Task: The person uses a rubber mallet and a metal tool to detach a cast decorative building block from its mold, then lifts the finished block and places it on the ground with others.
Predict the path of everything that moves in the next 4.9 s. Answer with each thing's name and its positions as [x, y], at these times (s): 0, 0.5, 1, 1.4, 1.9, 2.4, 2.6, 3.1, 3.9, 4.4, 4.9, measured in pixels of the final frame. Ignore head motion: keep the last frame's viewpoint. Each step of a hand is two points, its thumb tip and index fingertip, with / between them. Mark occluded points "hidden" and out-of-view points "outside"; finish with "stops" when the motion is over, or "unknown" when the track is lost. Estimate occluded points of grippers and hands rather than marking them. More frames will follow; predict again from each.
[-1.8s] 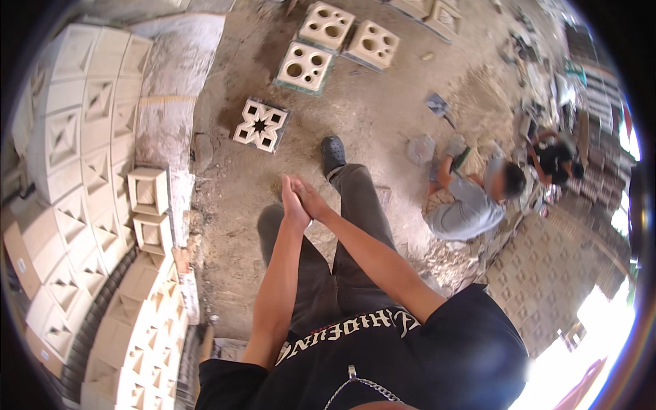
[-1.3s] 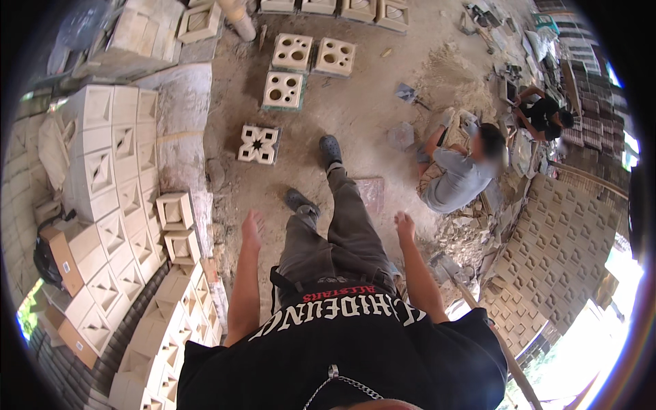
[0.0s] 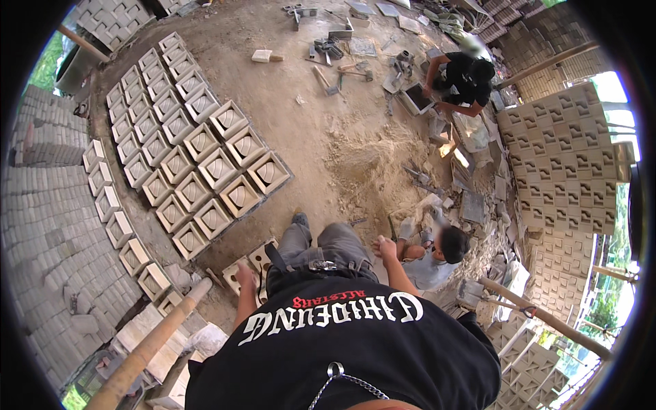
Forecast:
left hand: [232, 261]/[244, 271] [224, 132]/[227, 136] [220, 122]/[224, 129] [188, 45]/[196, 50] outside outside outside outside outside outside outside
right hand: [375, 234]/[372, 237] [361, 116]/[358, 121] [339, 41]/[337, 47] [330, 25]/[327, 30] [308, 17]/[306, 18] outside outside outside outside outside outside

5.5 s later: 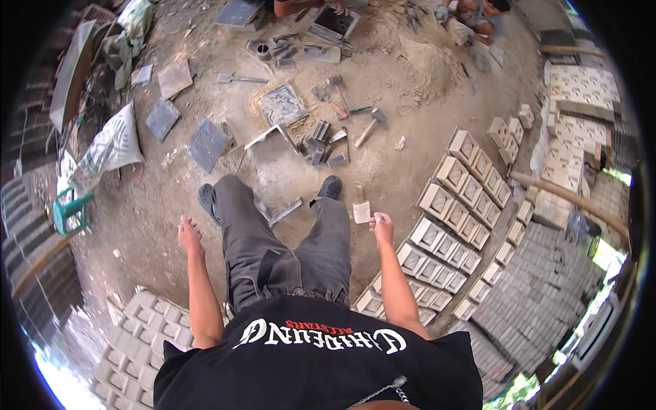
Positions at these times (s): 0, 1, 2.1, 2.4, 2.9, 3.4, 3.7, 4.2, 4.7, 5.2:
L-shaped metal mold half: [279, 133] [279, 133] [287, 134] [283, 133] [279, 146] [273, 160] stops
ribbed metal mold insert: [321, 131] [321, 131] [321, 131] [323, 136] [339, 128] [344, 128] [344, 128] [344, 125] [350, 128] [350, 128]
small rectangular metal mold insert: [336, 160] [336, 160] [336, 160] [336, 160] [336, 160] [336, 160] [336, 160] [336, 160] [345, 159] [340, 145]
left hand: [182, 214]/[192, 216] [295, 190]/[296, 196] [283, 139]/[278, 133] [266, 135]/[265, 131] [259, 149]/[262, 139] [255, 159]/[254, 152] [253, 160]/[252, 154] [262, 145]/[263, 137] [345, 163]/[344, 154] [345, 152]/[340, 143]
right hand: [375, 213]/[374, 214] [425, 216]/[424, 218] [334, 136]/[318, 129] [336, 134]/[320, 128] [343, 136]/[343, 123] [365, 110]/[363, 105] [348, 116]/[349, 109] [345, 133]/[344, 115] [341, 137]/[337, 124] [336, 113]/[338, 103]

